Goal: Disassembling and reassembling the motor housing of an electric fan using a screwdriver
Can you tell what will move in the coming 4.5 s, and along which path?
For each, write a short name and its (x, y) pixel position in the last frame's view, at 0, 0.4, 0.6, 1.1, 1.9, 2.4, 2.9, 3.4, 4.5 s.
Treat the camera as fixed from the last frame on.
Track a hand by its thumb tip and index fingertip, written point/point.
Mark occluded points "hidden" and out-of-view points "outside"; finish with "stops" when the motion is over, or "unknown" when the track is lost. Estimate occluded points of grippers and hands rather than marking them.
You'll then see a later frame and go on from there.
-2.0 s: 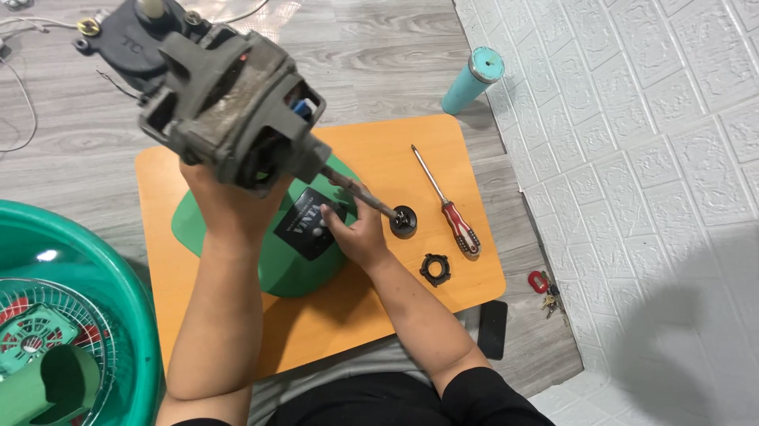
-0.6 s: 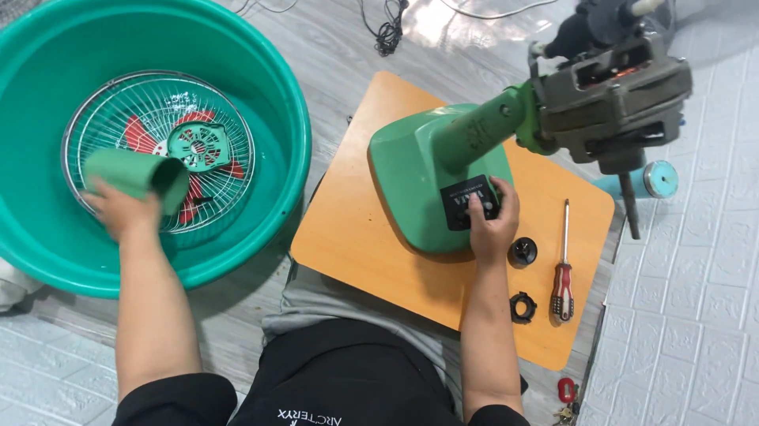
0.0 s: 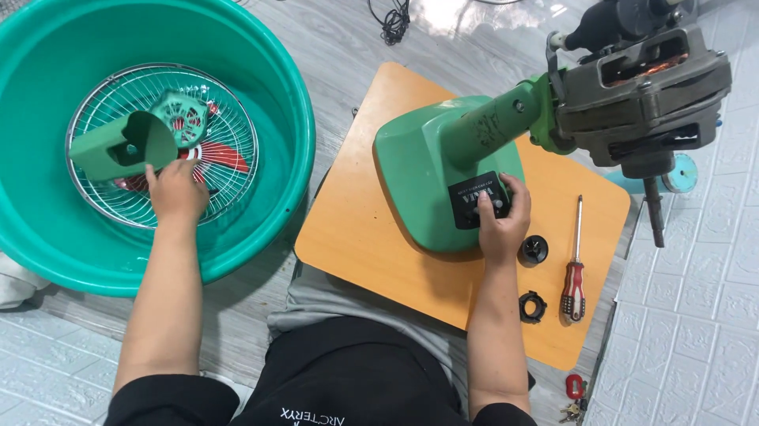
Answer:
round green vented motor cover: (179, 121) (179, 121) (179, 121) (163, 114) (205, 148) (192, 147) (274, 136) (266, 154) (272, 144)
left hand: (195, 184)/(195, 162) (218, 167)/(208, 148) (227, 163)/(209, 141) (210, 146)/(190, 108) (260, 149)/(241, 119) (230, 155)/(215, 124) (274, 151)/(268, 118) (284, 179)/(281, 148) (275, 159)/(268, 144)

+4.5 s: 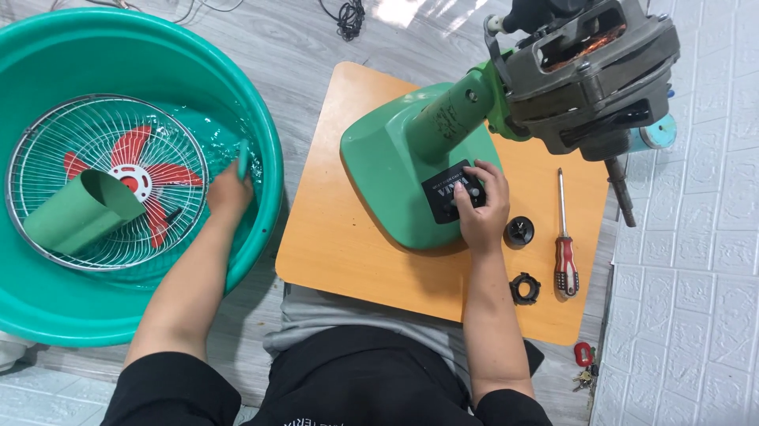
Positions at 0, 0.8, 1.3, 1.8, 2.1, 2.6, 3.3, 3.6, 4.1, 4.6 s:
round green vented motor cover: (243, 163) (233, 162) (243, 166) (232, 166) (232, 168) (233, 155) (227, 159) (210, 155) (177, 165) (184, 172)
left hand: (249, 178)/(239, 163) (216, 152)/(215, 149) (262, 184)/(251, 164) (258, 201)/(240, 171) (251, 195)/(239, 171) (242, 171)/(240, 165) (227, 161)/(216, 148) (194, 149)/(186, 146) (154, 150)/(152, 137) (168, 154)/(154, 146)

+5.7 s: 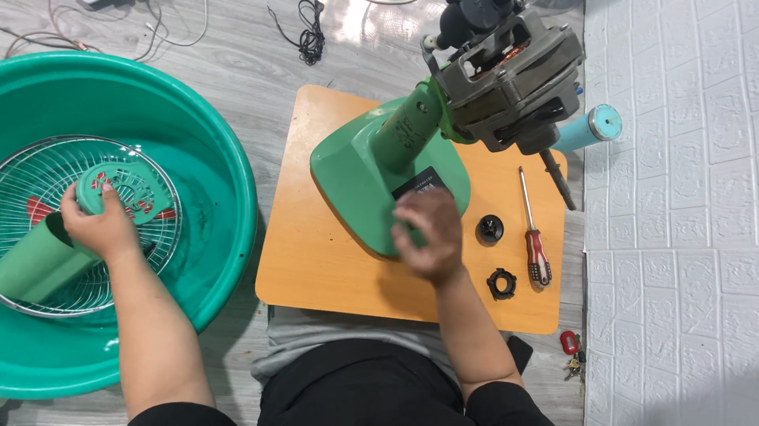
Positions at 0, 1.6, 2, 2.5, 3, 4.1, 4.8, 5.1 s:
round green vented motor cover: (122, 193) (108, 188) (114, 191) (109, 188) (145, 176) (215, 200) (112, 189) (194, 210)
left hand: (104, 188)/(73, 182) (78, 195)/(70, 191) (97, 196)/(78, 192) (109, 197)/(75, 189) (118, 187)/(94, 172) (215, 239)/(191, 208) (126, 230)/(85, 224) unknown

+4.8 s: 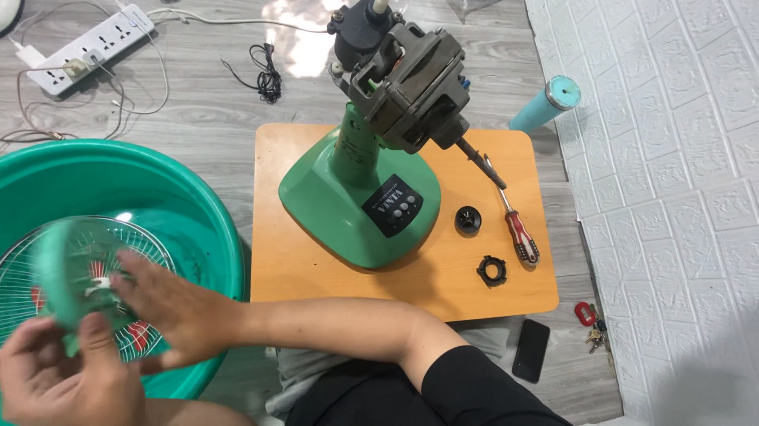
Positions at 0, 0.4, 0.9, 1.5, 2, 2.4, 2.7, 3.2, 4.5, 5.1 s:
green electric fan body with exposed motor: (358, 142) (358, 142) (358, 142) (358, 142) (375, 150) (374, 157) (378, 158) (384, 155) (406, 140) (404, 140)
round green vented motor cover: (74, 278) (152, 279) (262, 280) (515, 243) (534, 185) (519, 189) (511, 173) (474, 125) (448, 128) (447, 129)
right hand: (138, 369)/(113, 277) (157, 350)/(117, 308) (258, 333)/(274, 242) (442, 294)/(553, 224) (480, 244)/(593, 154) (474, 260)/(577, 154) (444, 229)/(576, 149) (402, 192)/(532, 96) (404, 176)/(500, 93) (392, 184)/(492, 103)

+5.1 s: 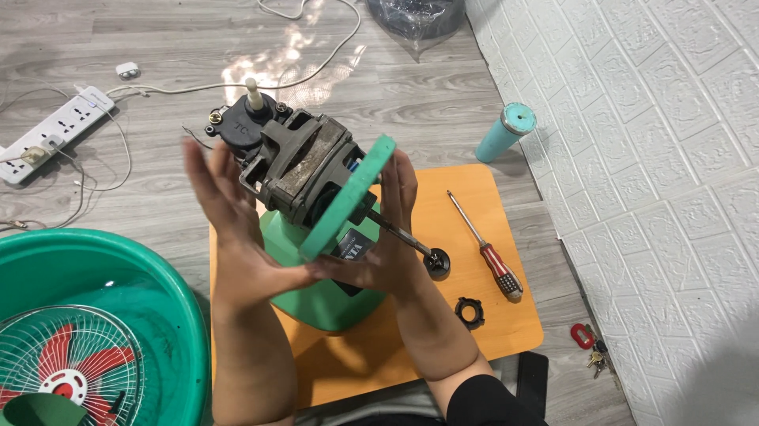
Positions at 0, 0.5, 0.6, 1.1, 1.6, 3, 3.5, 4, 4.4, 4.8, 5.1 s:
green electric fan body with exposed motor: (301, 220) (292, 216) (294, 219) (267, 211) (245, 198) (197, 225) (200, 236) (223, 240) (230, 248) (224, 251) (222, 253)
round green vented motor cover: (349, 198) (340, 197) (342, 199) (359, 282) (372, 269) (377, 282) (377, 289) (380, 296) (383, 290) stops
left hand: (325, 257)/(196, 143) (302, 235)/(301, 178) (303, 232)/(299, 179) (300, 218)/(285, 184) (294, 184)/(260, 182) (287, 225)/(279, 242) (286, 241)/(279, 257) (294, 260)/(296, 261) (298, 273)/(306, 267) (292, 271)/(302, 255) (293, 301)/(304, 256)
right hand: (308, 258)/(381, 171) (320, 227)/(356, 164) (346, 184)/(376, 144) (353, 257)/(351, 224) (439, 233)/(362, 208) (377, 319)/(358, 241) (368, 310)/(349, 259) (373, 311)/(361, 265) (379, 311)/(363, 259) stops

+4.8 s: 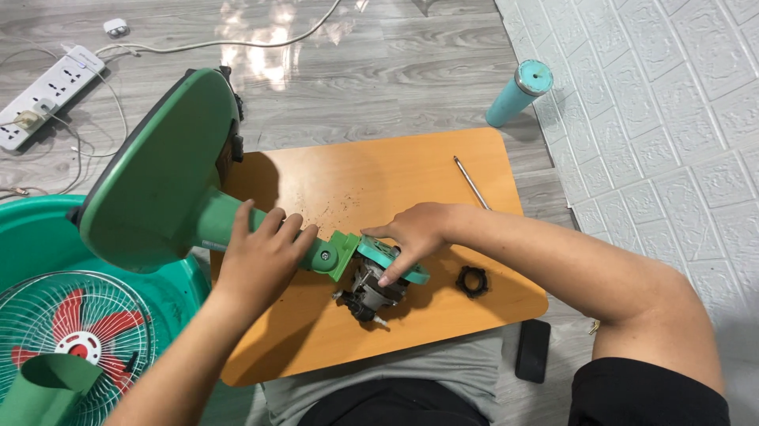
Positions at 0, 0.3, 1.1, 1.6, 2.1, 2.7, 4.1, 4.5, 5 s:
green electric fan body with exposed motor: (225, 221) (224, 223) (203, 222) (202, 221) (201, 225) (195, 211) (191, 222) (196, 217) (199, 212)
round green vented motor cover: (390, 259) (391, 258) (381, 235) (372, 235) (371, 234) (363, 220) (347, 217) stops
left hand: (296, 242)/(306, 226) (298, 272)/(309, 227) (281, 231)/(291, 209) (269, 203)/(284, 211) (275, 203)/(280, 212) (268, 195)/(281, 200) (279, 236)/(278, 201) (315, 269)/(295, 174) (325, 265)/(343, 172)
right hand: (383, 281)/(371, 229) (385, 281)/(371, 227) (389, 277)/(366, 193) (364, 284)/(385, 192) (380, 274)/(363, 196) (371, 270)/(344, 184) (357, 275)/(324, 184) (361, 273)/(325, 189) (346, 276)/(331, 186)

